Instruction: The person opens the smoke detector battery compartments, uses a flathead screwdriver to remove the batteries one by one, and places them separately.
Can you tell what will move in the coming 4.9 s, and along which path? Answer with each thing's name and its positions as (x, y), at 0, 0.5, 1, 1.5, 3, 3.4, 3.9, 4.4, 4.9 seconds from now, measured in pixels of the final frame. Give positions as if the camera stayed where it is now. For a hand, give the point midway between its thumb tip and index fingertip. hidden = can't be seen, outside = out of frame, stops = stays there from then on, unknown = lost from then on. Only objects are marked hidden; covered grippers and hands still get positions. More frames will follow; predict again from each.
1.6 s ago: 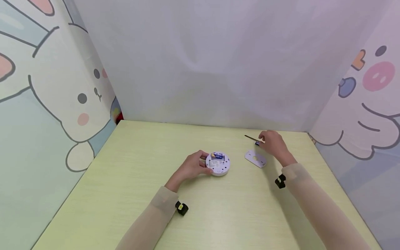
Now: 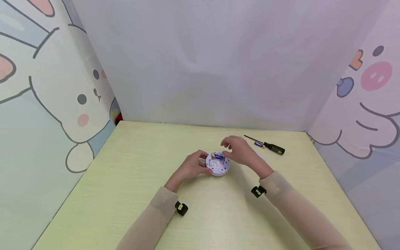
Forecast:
blue and gold battery: (217, 156) (217, 156) (217, 155) (217, 155) (228, 148) (242, 143) (253, 142) (256, 145) (256, 146)
right hand: (222, 151) (219, 155) (217, 157) (216, 157) (228, 150) (243, 145) (254, 144) (257, 146) (259, 147)

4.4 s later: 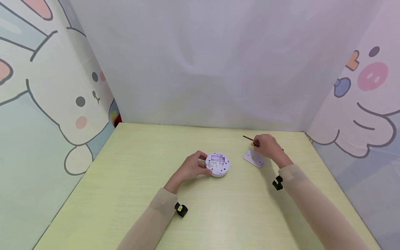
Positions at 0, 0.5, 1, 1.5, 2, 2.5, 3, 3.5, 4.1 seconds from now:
white cover plate: (254, 159) (254, 159) (254, 159) (254, 159) (254, 159) (249, 157) (250, 157) (249, 157) (247, 151)
right hand: (256, 146) (257, 147) (257, 147) (257, 145) (254, 151) (253, 156) (253, 158) (253, 159) (250, 154)

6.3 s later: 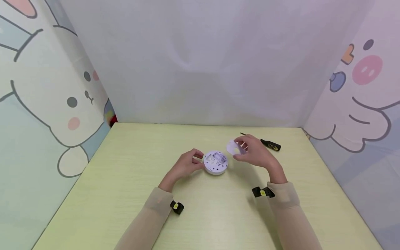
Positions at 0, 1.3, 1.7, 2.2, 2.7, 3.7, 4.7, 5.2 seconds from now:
white cover plate: (235, 149) (235, 148) (235, 148) (230, 148) (220, 154) (216, 160) stops
right hand: (236, 150) (236, 150) (235, 150) (230, 151) (220, 155) (215, 161) stops

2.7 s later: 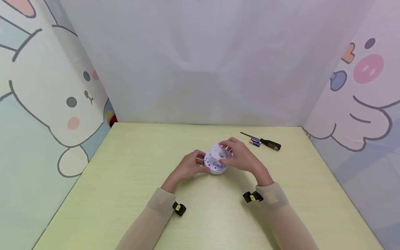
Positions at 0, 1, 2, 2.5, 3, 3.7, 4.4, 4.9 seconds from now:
right hand: (220, 155) (215, 161) (216, 163) (216, 161) (223, 159) (222, 164) stops

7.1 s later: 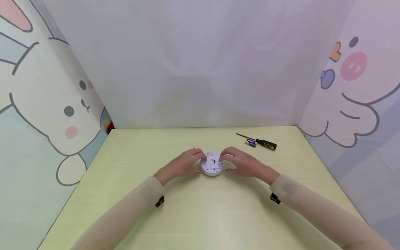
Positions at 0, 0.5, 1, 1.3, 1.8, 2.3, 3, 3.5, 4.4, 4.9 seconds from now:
white round smoke detector: (212, 164) (212, 163) (212, 163) (213, 163) (213, 162) (212, 156) (212, 154) (211, 158) (210, 160) (209, 161)
left hand: (203, 169) (204, 168) (204, 168) (205, 168) (204, 166) (204, 158) (204, 152) (203, 154) (202, 158) (203, 160)
right hand: (224, 168) (222, 169) (222, 169) (222, 168) (222, 165) (221, 158) (219, 151) (218, 154) (217, 157) (217, 158)

